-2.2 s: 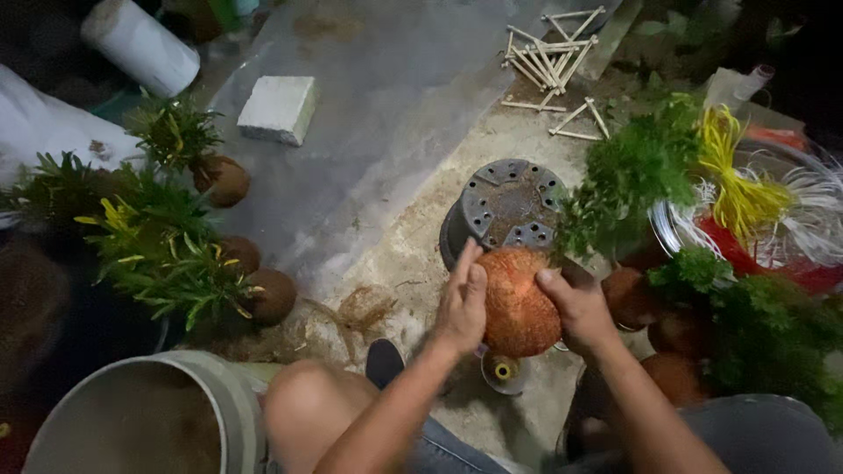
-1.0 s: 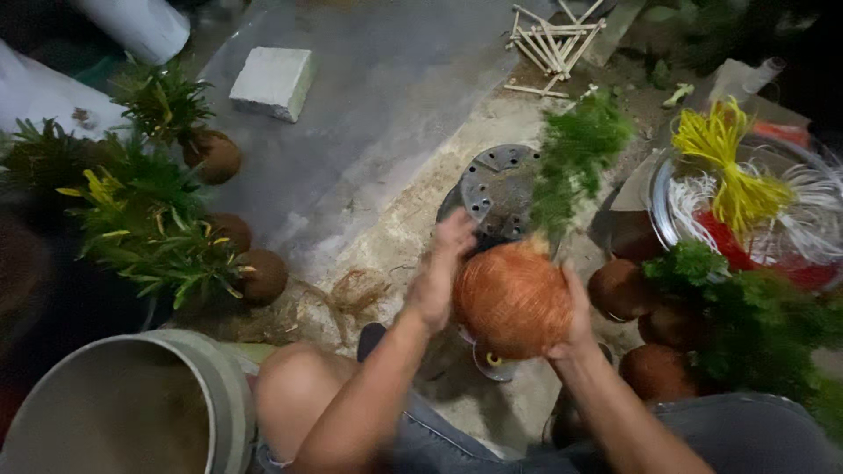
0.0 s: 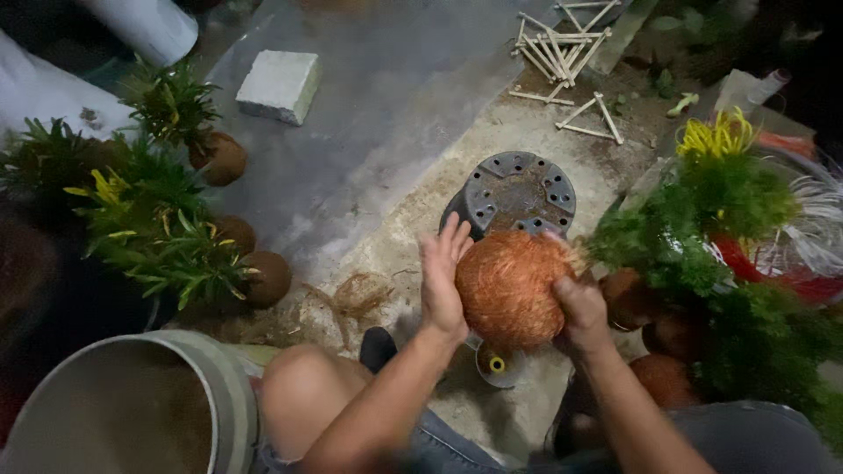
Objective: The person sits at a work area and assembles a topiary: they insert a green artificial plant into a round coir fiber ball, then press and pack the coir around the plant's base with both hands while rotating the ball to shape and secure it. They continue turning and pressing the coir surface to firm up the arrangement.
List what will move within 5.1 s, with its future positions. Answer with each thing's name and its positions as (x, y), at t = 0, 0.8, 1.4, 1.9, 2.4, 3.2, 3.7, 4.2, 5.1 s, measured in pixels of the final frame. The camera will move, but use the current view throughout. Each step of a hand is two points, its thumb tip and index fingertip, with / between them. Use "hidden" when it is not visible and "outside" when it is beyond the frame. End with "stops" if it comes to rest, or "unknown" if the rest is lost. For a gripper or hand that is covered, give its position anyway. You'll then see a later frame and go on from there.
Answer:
coir ball with leafy green plant: (514, 287) (515, 292) (515, 295) (512, 314) (509, 306) (516, 279) (513, 289) (511, 266) (503, 287)
left hand: (422, 240)/(458, 218) (467, 249)/(476, 229) (450, 248)/(479, 240) (518, 303)/(490, 258) (485, 268)/(497, 254) (435, 259)/(469, 237) (441, 236)/(493, 240) (465, 213)/(481, 221) (452, 229)/(469, 232)
right hand: (568, 278)/(545, 247) (549, 281)/(539, 255) (556, 277)/(547, 256) (526, 290)/(521, 276) (566, 269)/(545, 254) (582, 275)/(544, 258) (532, 287)/(531, 235) (510, 266)/(517, 218) (537, 254)/(514, 246)

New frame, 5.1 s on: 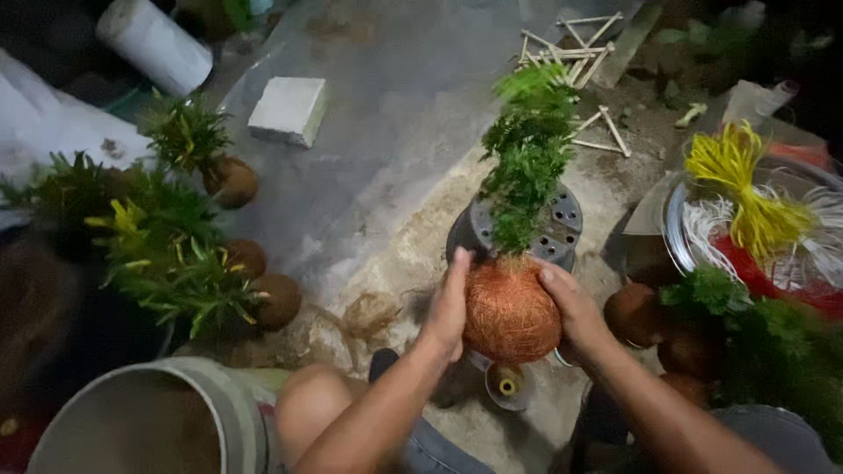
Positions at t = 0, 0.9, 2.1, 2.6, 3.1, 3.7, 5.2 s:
coir ball with leafy green plant: (511, 308) (514, 282) (508, 313) (500, 310) (498, 288) (503, 292) (477, 283)
left hand: (457, 251)/(475, 252) (460, 263)/(476, 245) (479, 269)/(472, 253) (460, 261)/(487, 262) (432, 243)/(491, 253) (484, 254)/(480, 231) (417, 245)/(449, 242)
right hand: (545, 274)/(522, 265) (571, 268)/(555, 240) (506, 324)/(519, 270) (513, 303)/(515, 256) (573, 256)/(545, 247) (562, 271)/(530, 251) (558, 290)/(541, 274)

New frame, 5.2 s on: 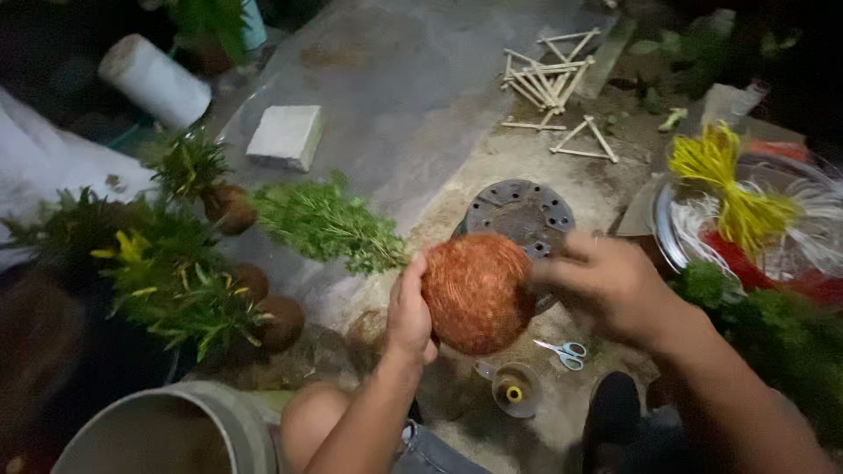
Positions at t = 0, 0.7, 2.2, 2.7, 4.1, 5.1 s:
coir ball with leafy green plant: (476, 291) (478, 293) (479, 297) (472, 289) (404, 372) (425, 336)
left hand: (415, 257)/(446, 252) (419, 257)/(448, 255) (412, 260)/(442, 248) (395, 256)/(431, 245) (384, 326)/(372, 339) (368, 294)/(377, 282)
right hand: (553, 292)/(535, 277) (547, 364)/(515, 337) (538, 402)/(531, 395) (481, 370)/(477, 359) (434, 343)/(427, 334) (444, 361)/(447, 358)

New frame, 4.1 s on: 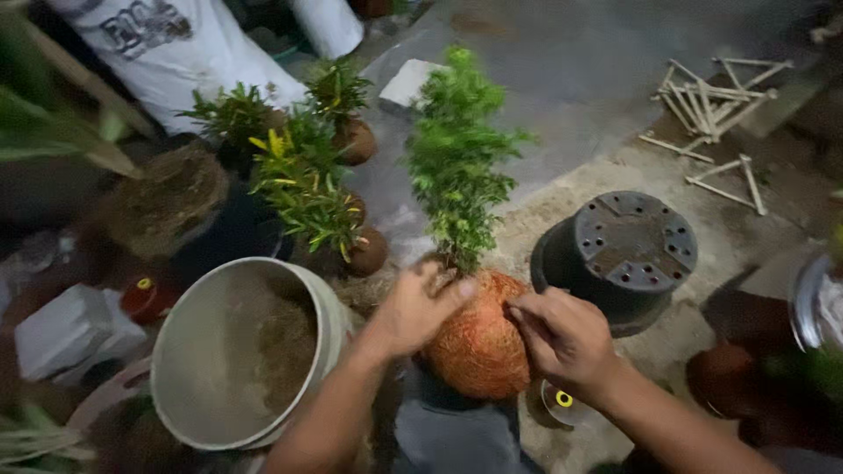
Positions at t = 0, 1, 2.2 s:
coir ball with leafy green plant: (479, 332) (517, 305) (558, 363)
left hand: (473, 285)/(454, 294) (478, 247)/(486, 241) (535, 296)/(550, 280)
right hand: (519, 317)/(518, 305) (508, 342)/(511, 340) (561, 246)/(554, 242)

